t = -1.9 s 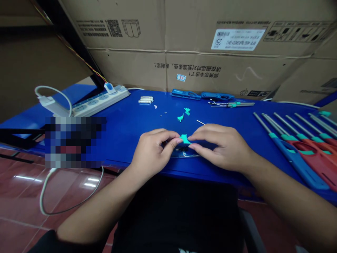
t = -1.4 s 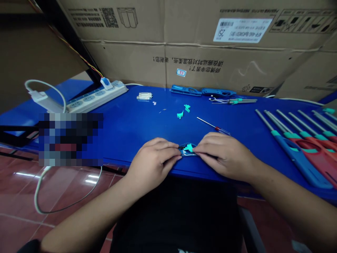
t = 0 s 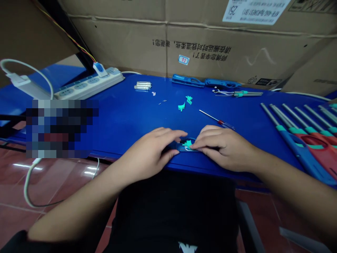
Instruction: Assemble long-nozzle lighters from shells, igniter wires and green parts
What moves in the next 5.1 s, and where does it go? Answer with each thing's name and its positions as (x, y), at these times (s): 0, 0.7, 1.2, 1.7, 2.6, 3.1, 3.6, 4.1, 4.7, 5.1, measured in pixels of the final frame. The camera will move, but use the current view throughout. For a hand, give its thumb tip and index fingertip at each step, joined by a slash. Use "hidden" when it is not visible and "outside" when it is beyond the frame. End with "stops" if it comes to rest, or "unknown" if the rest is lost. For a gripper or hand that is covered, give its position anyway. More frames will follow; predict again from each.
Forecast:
blue long-nozzle lighter body: (192, 146) (190, 146) (191, 146) (198, 146) (199, 145) (202, 143) (198, 143) stops
clear gas cartridge: (143, 84) (143, 84) (143, 84) (143, 84) (143, 84) (143, 84) (143, 84) (144, 86) (150, 78) (193, 101)
left hand: (177, 151)/(189, 137) (186, 152)/(192, 139) (185, 151)/(191, 139) (186, 151)/(194, 136) (177, 154)/(181, 146) (185, 149)/(188, 147) (143, 73)/(143, 71) (143, 90)/(144, 86) (155, 81)/(154, 78) (192, 105)/(197, 101)
right hand: (199, 148)/(190, 150) (192, 144)/(193, 149) (191, 146)/(192, 149) (214, 134)/(210, 136) (207, 130)/(203, 130) (213, 117)/(210, 119) (161, 95)/(157, 95) (152, 97)/(152, 99) (155, 113)/(156, 116) (221, 89)/(217, 90)

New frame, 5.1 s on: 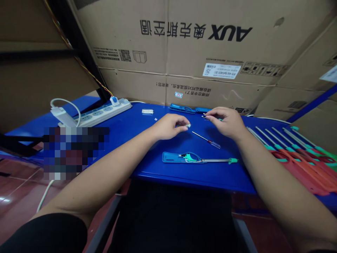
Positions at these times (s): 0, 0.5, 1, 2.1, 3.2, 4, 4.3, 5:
clear gas cartridge: (186, 126) (189, 129) (189, 127) (189, 127) (173, 157) (174, 158) (174, 158) (177, 159)
left hand: (186, 129)/(190, 126) (189, 132)/(195, 128) (188, 128)/(193, 127) (186, 127)/(193, 127) (175, 161)/(178, 157) (174, 160)/(177, 157) (174, 160)/(178, 157) (177, 162)/(182, 156)
right hand: (206, 118)/(204, 118) (197, 125)/(195, 127) (196, 127)/(194, 130) (197, 126)/(194, 129) (186, 162)/(184, 163) stops

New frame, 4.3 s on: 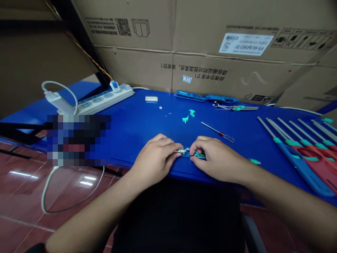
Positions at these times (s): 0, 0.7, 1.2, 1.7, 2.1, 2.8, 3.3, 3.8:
clear gas cartridge: (181, 151) (184, 152) (185, 153) (186, 153) (186, 153) (188, 155) stops
left hand: (181, 154)/(185, 150) (183, 156)/(189, 149) (185, 156)/(191, 150) (186, 156)/(193, 150) (186, 157)/(194, 150) (188, 156)/(195, 152) stops

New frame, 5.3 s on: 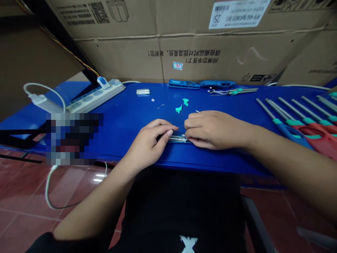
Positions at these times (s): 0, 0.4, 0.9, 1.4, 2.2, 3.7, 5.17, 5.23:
blue long-nozzle lighter body: (187, 139) (185, 138) (191, 137) (192, 138) (194, 137) (198, 139) stops
clear gas cartridge: (177, 138) (178, 138) (179, 138) (179, 138) (184, 139) hidden (173, 138) (173, 138)
left hand: (174, 133)/(180, 130) (177, 138)/(178, 137) (176, 137)/(179, 136) (179, 134)/(181, 130) (186, 131)/(188, 130) (183, 129)/(183, 134) (183, 79)/(182, 88) (174, 64)/(172, 75)
right hand: (190, 139)/(192, 140) (189, 138)/(192, 139) (193, 134)/(190, 133) (197, 138)/(189, 134) (192, 135)/(198, 139) (219, 135)/(213, 135) (240, 88)/(235, 86) (235, 87)/(230, 85)

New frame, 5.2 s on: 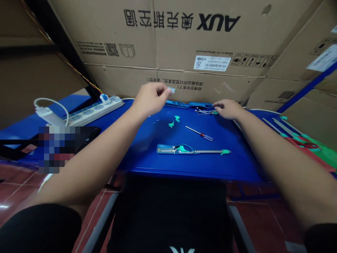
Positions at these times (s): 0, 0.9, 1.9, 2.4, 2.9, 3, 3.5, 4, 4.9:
blue long-nozzle lighter body: (187, 150) (187, 150) (184, 151) (183, 152) (185, 151) (186, 151) (187, 143) (183, 135) (189, 132)
blue lighter cover shell: (204, 105) (178, 127) (174, 149) (175, 151) (177, 150) (177, 150) (181, 142) (179, 134) (186, 131)
right hand: (215, 109)/(211, 107) (183, 130)/(180, 124) (178, 156)/(174, 148) (177, 157)/(173, 148) (197, 152)/(197, 150) (196, 153)/(197, 152) (194, 146)/(194, 143) (206, 137)/(202, 129) (196, 137)/(192, 130)

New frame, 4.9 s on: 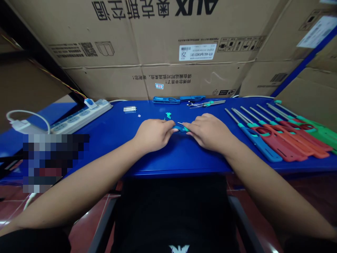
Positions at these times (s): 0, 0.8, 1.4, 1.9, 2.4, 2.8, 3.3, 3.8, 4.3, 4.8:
blue long-nozzle lighter body: (181, 128) (159, 115) (157, 112) (153, 110) (159, 114) (162, 114) (187, 91) (177, 96) (179, 98) (172, 118)
blue lighter cover shell: (178, 127) (159, 124) (164, 119) (160, 118) (165, 122) (168, 119) (188, 97) (181, 102) (183, 104) (177, 120)
left hand: (175, 130)/(170, 130) (159, 105)/(158, 113) (154, 95)/(157, 106) (145, 90)/(156, 99) (153, 99)/(160, 103) (159, 102)/(161, 103) (180, 145)/(169, 149) (174, 152)/(170, 154) (143, 123)/(138, 123) (145, 128)/(145, 129)
right hand: (188, 132)/(184, 125) (173, 103)/(168, 97) (167, 130)/(177, 134) (166, 131)/(170, 122) (164, 132)/(159, 110) (167, 126)/(162, 113) (181, 104)/(183, 92) (177, 110)/(177, 98) (178, 111)/(178, 97) (175, 125)/(169, 116)

